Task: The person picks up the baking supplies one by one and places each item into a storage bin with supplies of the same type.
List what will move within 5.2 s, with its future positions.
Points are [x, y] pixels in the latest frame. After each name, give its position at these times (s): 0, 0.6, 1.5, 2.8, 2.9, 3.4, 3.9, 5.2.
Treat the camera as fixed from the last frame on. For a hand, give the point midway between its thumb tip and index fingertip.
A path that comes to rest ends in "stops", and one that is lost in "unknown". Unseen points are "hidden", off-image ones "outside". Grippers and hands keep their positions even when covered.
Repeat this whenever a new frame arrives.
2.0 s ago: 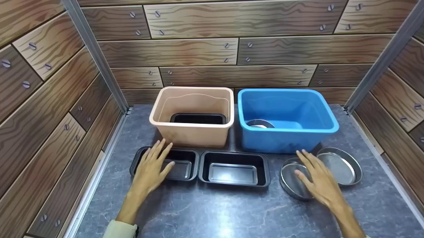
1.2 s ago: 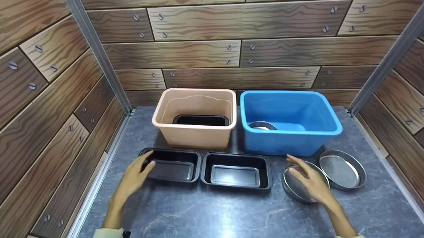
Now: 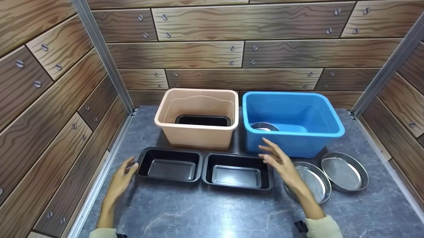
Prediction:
black rectangular loaf pan: [170, 165] [170, 165] [170, 164] [169, 164] [169, 163] [168, 163] [168, 163] [162, 161]
left hand: [145, 162] [148, 163] [154, 166] [156, 164] [156, 164] [155, 164] [153, 164] [145, 162]
right hand: [269, 149] [252, 141] [238, 129] [235, 123] stops

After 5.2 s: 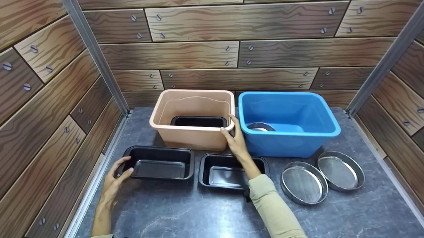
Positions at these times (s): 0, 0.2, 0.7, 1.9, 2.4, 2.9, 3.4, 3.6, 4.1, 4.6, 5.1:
black rectangular loaf pan: [158, 163] [157, 161] [159, 154] [161, 120] [165, 116] [169, 117] [173, 113] [174, 112] [181, 112] [184, 112] [186, 111]
left hand: [140, 165] [139, 163] [138, 156] [139, 131] [144, 127] [151, 125] [158, 122] [160, 120] [168, 117] [174, 116] [180, 113]

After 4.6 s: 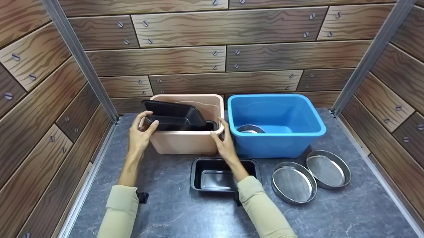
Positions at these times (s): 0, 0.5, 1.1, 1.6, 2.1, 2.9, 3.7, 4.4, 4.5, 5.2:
black rectangular loaf pan: [174, 117] [175, 116] [177, 119] [182, 122] [184, 124] [189, 126] stops
left hand: [163, 120] [169, 118] [172, 118] [172, 121] [171, 122] [169, 127] [174, 137] [177, 148] [178, 150] [183, 159]

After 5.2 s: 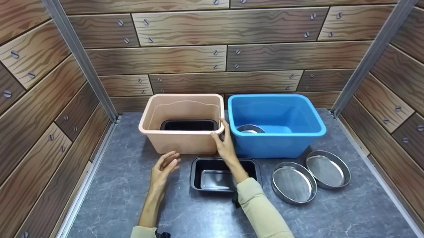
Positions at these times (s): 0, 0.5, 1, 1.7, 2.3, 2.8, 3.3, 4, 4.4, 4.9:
black rectangular loaf pan: [225, 175] [225, 175] [225, 175] [225, 175] [225, 175] [226, 175] [226, 174] [224, 174] [220, 173] [213, 172]
left hand: [183, 158] [188, 163] [201, 171] [209, 175] [209, 176] [209, 174] [209, 173] [206, 172] [204, 171] [196, 168]

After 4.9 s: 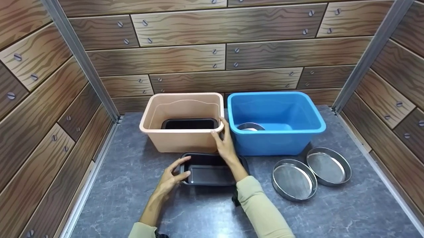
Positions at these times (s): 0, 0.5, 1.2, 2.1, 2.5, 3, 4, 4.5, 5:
black rectangular loaf pan: [213, 170] [207, 169] [197, 168] [186, 166] [181, 164] [175, 160] [166, 144] [165, 137] [164, 129]
left hand: [197, 166] [191, 164] [180, 162] [166, 159] [160, 158] [154, 155] [142, 147] [141, 141] [141, 134]

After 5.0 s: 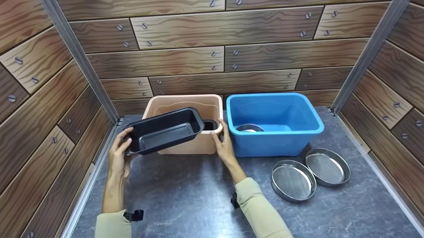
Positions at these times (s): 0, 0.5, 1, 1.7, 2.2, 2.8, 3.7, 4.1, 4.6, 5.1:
black rectangular loaf pan: [164, 131] [163, 123] [165, 121] [166, 117] [166, 114] [174, 118] [182, 122] [189, 126] stops
left hand: [141, 136] [141, 129] [144, 126] [147, 122] [151, 119] [165, 117] [173, 124] [176, 127] [193, 132] [218, 138]
right hand: [222, 129] [222, 128] [222, 129] [222, 129] [222, 129] [222, 129] [222, 129] [223, 130] [227, 139] [240, 145]

